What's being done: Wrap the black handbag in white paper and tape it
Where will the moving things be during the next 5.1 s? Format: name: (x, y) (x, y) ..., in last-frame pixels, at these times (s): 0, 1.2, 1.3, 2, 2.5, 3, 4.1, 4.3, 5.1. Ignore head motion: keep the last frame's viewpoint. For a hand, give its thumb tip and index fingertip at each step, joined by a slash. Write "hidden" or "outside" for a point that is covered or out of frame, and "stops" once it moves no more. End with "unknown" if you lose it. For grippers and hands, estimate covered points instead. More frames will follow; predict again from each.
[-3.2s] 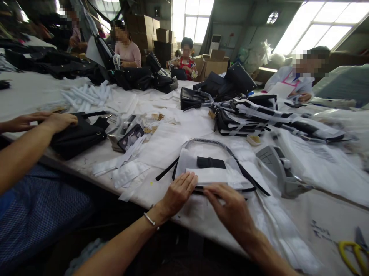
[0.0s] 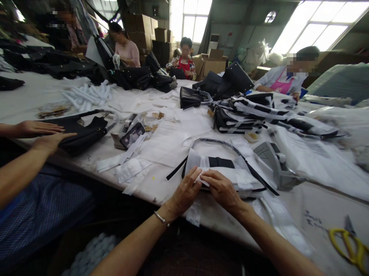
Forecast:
left hand: (199, 186)/(204, 182) (202, 187)/(205, 185) (203, 187)/(207, 185) (200, 187)/(203, 189) (199, 191)/(205, 189) (201, 178)/(199, 184) (203, 192)/(209, 182) stops
right hand: (210, 182)/(199, 177) (205, 187)/(201, 187) (207, 189)/(202, 189) (201, 216)/(198, 220) (208, 193)/(206, 195) (204, 172)/(205, 176) (305, 161)/(304, 162) (305, 167)/(304, 174) unknown

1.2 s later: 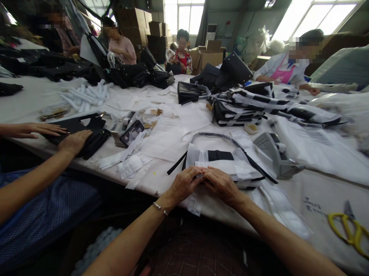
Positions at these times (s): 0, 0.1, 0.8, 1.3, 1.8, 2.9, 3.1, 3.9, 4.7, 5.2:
piece of clear tape: hidden hidden hidden hidden hidden hidden (302, 160) hidden (198, 163) (201, 161)
left hand: (201, 179)/(204, 177) (202, 179)/(206, 177) (199, 179)/(203, 181) (198, 183)/(204, 181) (200, 171)/(198, 176) (203, 184)/(208, 174) (202, 183)/(209, 174) (201, 182)/(209, 173) (203, 185)/(208, 175) (207, 184)/(209, 174)
right hand: (204, 179)/(200, 179) (206, 181)/(202, 181) (201, 206)/(198, 210) (206, 184)/(205, 186) (203, 165)/(204, 168) (302, 149)/(301, 150) (304, 155)/(302, 162) unknown

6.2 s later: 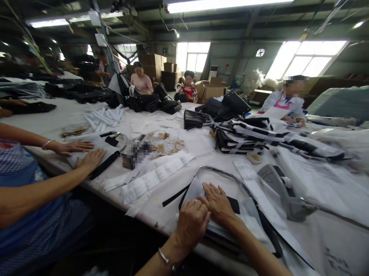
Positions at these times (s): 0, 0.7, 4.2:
left hand: (206, 211)/(205, 215) (204, 213)/(203, 218) (181, 147)/(182, 147)
right hand: (200, 195)/(202, 184) (229, 207)/(228, 191) (195, 204)/(196, 185)

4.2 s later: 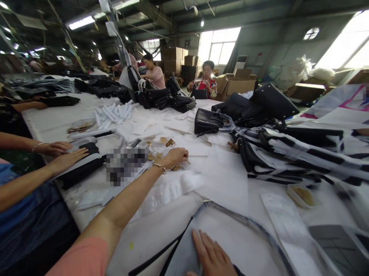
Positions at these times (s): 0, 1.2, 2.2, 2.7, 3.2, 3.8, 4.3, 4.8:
small brown hang tag: (176, 167) (198, 230) outside outside outside (221, 231) (207, 234) (216, 246)
left hand: (185, 161)/(187, 159) (219, 224)/(222, 209) outside outside (202, 265)/(201, 268) (183, 213)/(186, 215) (197, 222)/(201, 217) (191, 215)/(188, 214)
right hand: (190, 270)/(194, 237) (225, 269)/(225, 228) outside/(216, 261) outside/(214, 268) outside (219, 233)/(218, 236) (198, 226)/(198, 225) (206, 231)/(201, 218)

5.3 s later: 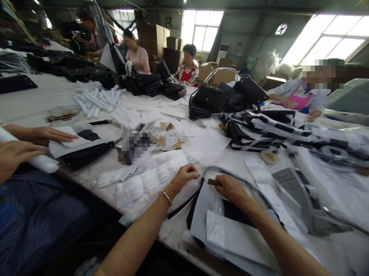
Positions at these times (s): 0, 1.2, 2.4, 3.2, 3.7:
small brown hang tag: (213, 182) (201, 174) (193, 169) (189, 170) (199, 180)
left hand: (199, 175)/(197, 175) (198, 171)/(196, 162) (192, 163)/(187, 165) (191, 163)/(189, 162) (207, 173)/(206, 173)
right hand: (219, 186)/(216, 185) (201, 168)/(202, 171) (201, 175)/(198, 173) (199, 179)/(195, 178) (199, 178)/(198, 182)

